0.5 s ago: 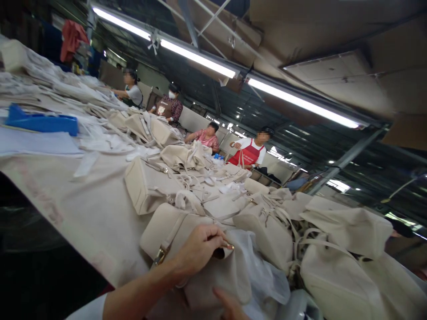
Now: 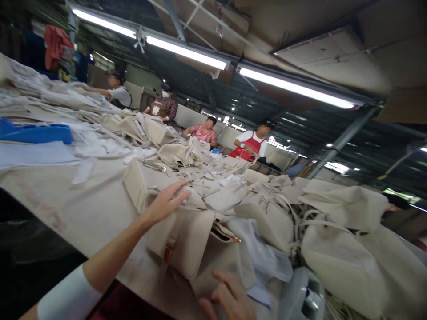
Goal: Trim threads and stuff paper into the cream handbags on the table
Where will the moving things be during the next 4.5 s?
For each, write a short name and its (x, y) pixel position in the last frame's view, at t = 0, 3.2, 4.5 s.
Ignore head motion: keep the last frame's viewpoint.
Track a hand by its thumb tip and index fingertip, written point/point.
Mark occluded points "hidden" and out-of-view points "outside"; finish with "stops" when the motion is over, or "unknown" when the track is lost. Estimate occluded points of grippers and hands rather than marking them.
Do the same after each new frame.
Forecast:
left hand: (184, 193)/(185, 186) (171, 222)/(168, 242) (169, 234)/(169, 227)

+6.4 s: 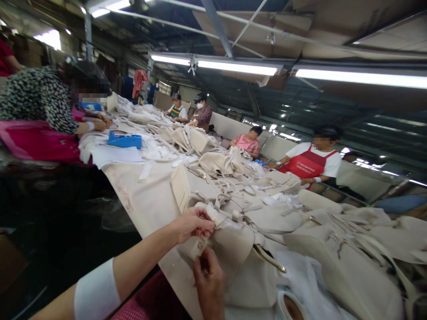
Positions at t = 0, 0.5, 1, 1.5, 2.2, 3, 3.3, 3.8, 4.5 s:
cream handbag with flap and gold clasp: (234, 256) (236, 255) (243, 252) (237, 250) (236, 251) (230, 255) (229, 254) (228, 246) (232, 248)
white tissue paper sheet: hidden outside outside outside outside (165, 265) (145, 270) (166, 258) (170, 233)
white tape roll: (292, 307) (292, 307) (300, 311) outside stops
left hand: (218, 227)/(210, 221) (232, 226)/(223, 231) (236, 222)/(230, 230) (225, 233)/(222, 235) (226, 236)/(224, 240) (215, 264)/(220, 245) (211, 267)/(222, 246) (195, 242)/(200, 237) (202, 255)/(194, 239)
right hand: (197, 256)/(196, 252) (203, 268)/(196, 267) (291, 312)/(290, 303) outside outside unknown

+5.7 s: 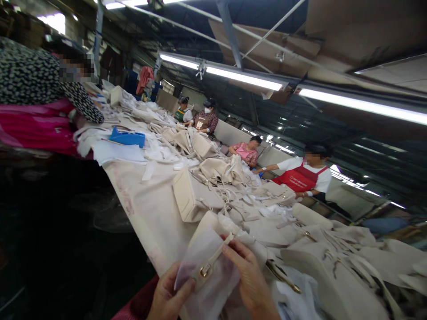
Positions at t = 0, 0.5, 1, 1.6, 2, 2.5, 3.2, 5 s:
cream handbag with flap and gold clasp: (230, 262) (228, 263) (227, 264) (232, 266) (237, 269) (242, 270) (239, 269) (239, 268)
white tissue paper sheet: (207, 276) (211, 277) (208, 272) (211, 278) (220, 282) (238, 278) (239, 276) (232, 285)
left hand: (193, 280)/(195, 268) (193, 284)/(199, 272) (194, 288)/(208, 283) (190, 305)/(202, 263) (226, 267)/(223, 267) (239, 275)/(238, 275) (234, 278)/(237, 279) (234, 266)/(230, 263)

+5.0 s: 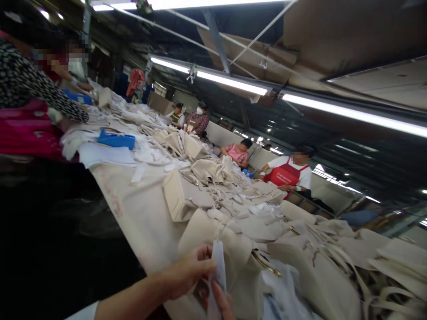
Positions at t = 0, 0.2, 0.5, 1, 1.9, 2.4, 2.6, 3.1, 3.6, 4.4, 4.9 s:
cream handbag with flap and gold clasp: (223, 260) (222, 259) (220, 257) (220, 260) (227, 262) (226, 262) (221, 254) (220, 259) (218, 255) (220, 260) (214, 255)
white tissue paper sheet: (217, 276) (206, 275) (203, 280) (208, 264) (197, 263) (199, 262) (197, 251) (201, 258) (193, 260) (190, 284) (199, 256)
left hand: (218, 257)/(216, 256) (216, 254)/(206, 255) (213, 251)/(203, 257) (211, 247)/(213, 251) (213, 245)/(206, 245) (214, 246)/(207, 242) (210, 242)/(207, 239) (200, 247)/(205, 249) (200, 248)/(199, 255) (208, 261)/(200, 250) (175, 236)/(178, 239)

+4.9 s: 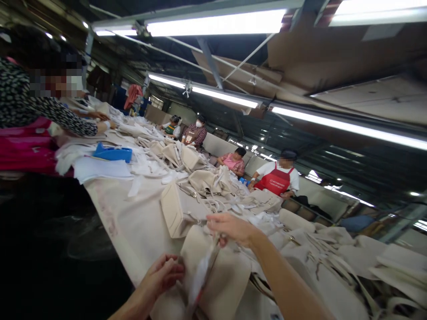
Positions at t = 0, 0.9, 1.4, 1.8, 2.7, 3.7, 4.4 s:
cream handbag with flap and gold clasp: (215, 276) (213, 261) (221, 264) (229, 271) (236, 282) (237, 279) (233, 288)
small white tissue paper piece: hidden hidden hidden hidden (291, 311) outside (201, 288)
left hand: (173, 256)/(176, 260) (191, 286)/(185, 235) (202, 244)/(204, 230) (223, 252)/(219, 255) (232, 256)/(232, 255) (237, 258)/(228, 256) (233, 260)/(225, 260)
right hand: (211, 213)/(210, 210) (307, 221)/(261, 190) (282, 223)/(259, 204) (295, 233)/(262, 211) (299, 318)/(294, 312) (322, 314)/outside (212, 295)/(208, 291)

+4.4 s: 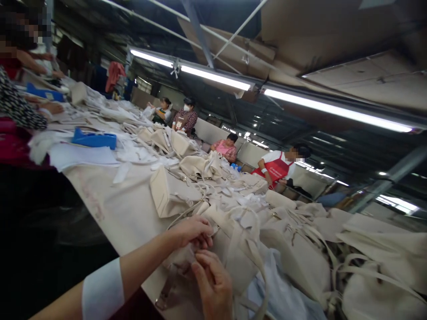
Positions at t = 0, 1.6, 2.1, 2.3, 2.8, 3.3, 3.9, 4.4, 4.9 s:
cream handbag with flap and gold clasp: (217, 258) (212, 254) (212, 251) (212, 250) (212, 253) (211, 252) (207, 246) (206, 245) (206, 248)
small white tissue paper piece: (187, 260) (215, 242) stops
left hand: (218, 235)/(211, 235) (209, 241)/(209, 246) (208, 245)/(207, 237) (208, 245)/(208, 239) (210, 246)/(210, 242) (211, 250)/(211, 243) (211, 241)/(210, 247) (209, 250)/(215, 249) (219, 235)/(213, 246)
right hand: (197, 264)/(193, 262) (219, 236)/(228, 230) (220, 237)/(227, 230) unknown

